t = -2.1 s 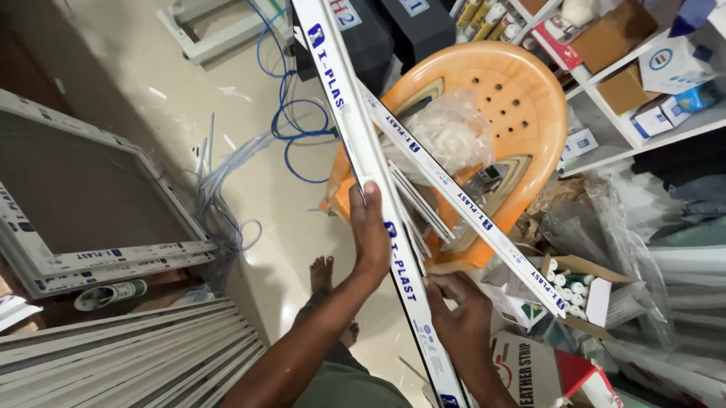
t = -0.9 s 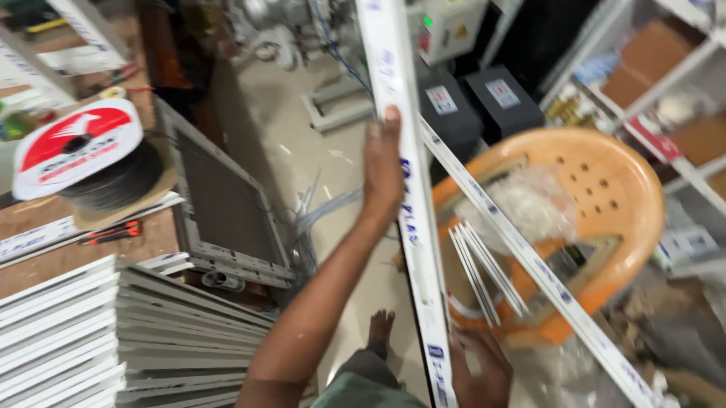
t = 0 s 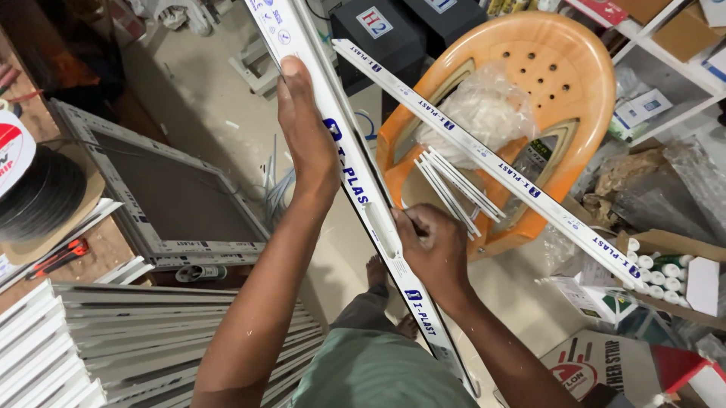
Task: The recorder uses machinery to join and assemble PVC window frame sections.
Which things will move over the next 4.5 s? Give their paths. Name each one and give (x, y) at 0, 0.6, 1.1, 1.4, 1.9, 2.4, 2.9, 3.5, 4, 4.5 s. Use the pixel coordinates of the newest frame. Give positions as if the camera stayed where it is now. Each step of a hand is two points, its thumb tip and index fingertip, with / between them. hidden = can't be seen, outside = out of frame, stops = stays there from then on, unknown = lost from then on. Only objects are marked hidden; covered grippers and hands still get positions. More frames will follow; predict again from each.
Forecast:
long white PVC profile with slot: (380, 230) (382, 230) (374, 230) (372, 232) (379, 235) (402, 244) (450, 261) outside outside outside
left hand: (285, 67)/(308, 52) (293, 62)/(326, 67) (285, 59)/(311, 46) (281, 60)/(300, 47) (285, 65)/(308, 57) (321, 77)/(343, 72) (415, 88)/(436, 94) (700, 330)/(685, 331) outside outside
right hand: (397, 214)/(405, 228) (345, 85)/(361, 103) outside/(319, 15) outside outside outside (460, 210)/(455, 212) outside outside outside

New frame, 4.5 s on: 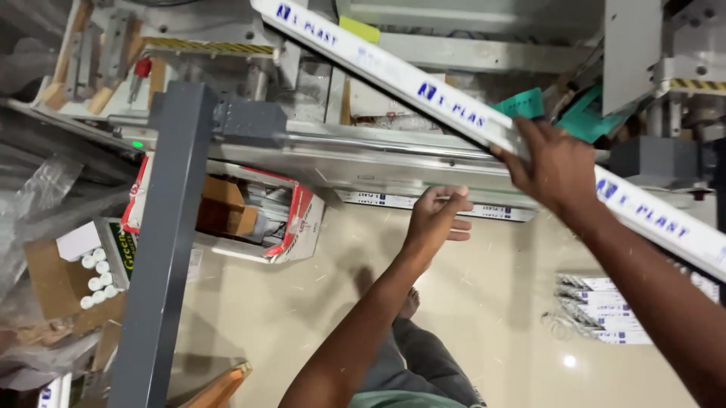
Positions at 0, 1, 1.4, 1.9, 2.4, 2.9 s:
long white PVC profile with slot: (513, 137) hidden hidden outside outside outside
left hand: (462, 191)/(459, 192) outside outside outside (495, 5)/outside (499, 12)/outside

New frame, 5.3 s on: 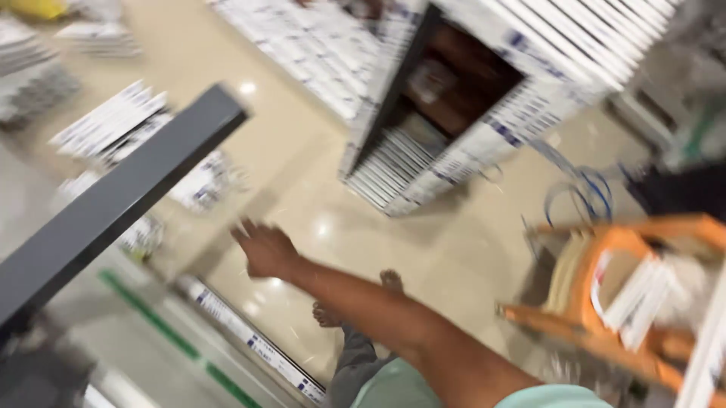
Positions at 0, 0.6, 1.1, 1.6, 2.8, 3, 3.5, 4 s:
short white mitred PVC profile: (649, 304) (649, 304) (649, 304) (648, 303) (416, 266) (312, 343) outside outside
short white mitred PVC profile: (627, 295) (627, 295) (627, 295) (627, 295) (382, 274) (308, 331) (226, 326) (170, 319)
right hand: (259, 266)/(238, 227) (542, 302)/(543, 289) (607, 307)/(651, 320) (612, 298)/(656, 311) (474, 290)/(443, 237) (391, 298)/(359, 277) (39, 342)/outside outside

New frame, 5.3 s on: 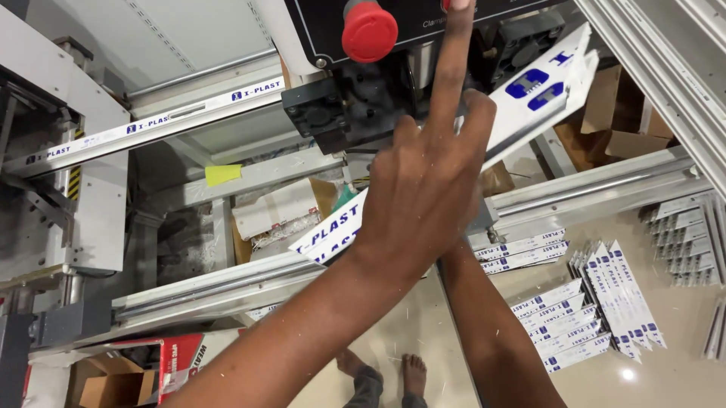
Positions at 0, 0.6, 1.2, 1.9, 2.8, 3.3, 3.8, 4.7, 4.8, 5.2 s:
short white mitred PVC profile: hidden (423, 145) (424, 157) (429, 159) hidden hidden hidden hidden hidden hidden
short white mitred PVC profile: (448, 153) (503, 289) (525, 360) (470, 373) (66, 400) outside outside (5, 263) stops
left hand: (436, 137)/(450, 120) (513, 276)/(523, 245) (540, 349)/(539, 315) (484, 406)/(466, 336) outside outside outside outside stops
right hand: (425, 152)/(442, 169) (425, 160)/(441, 177) (424, 164)/(442, 185) (429, 165)/(448, 183) (54, 374)/(52, 383) outside/(9, 262) outside outside outside outside

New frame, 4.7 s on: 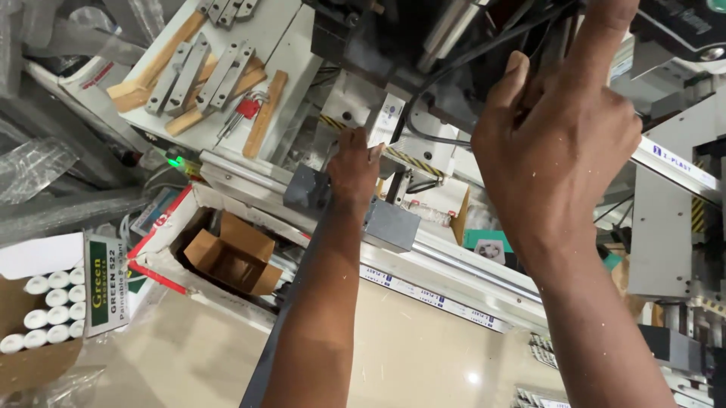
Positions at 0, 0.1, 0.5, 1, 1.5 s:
short white mitred PVC profile: (386, 120) (385, 121) (382, 126) (381, 133) (379, 139)
right hand: (531, 95)/(634, 9) (532, 100)/(629, 24) (551, 133)/(661, 88) (571, 138)/(684, 91) (566, 136)/(663, 85)

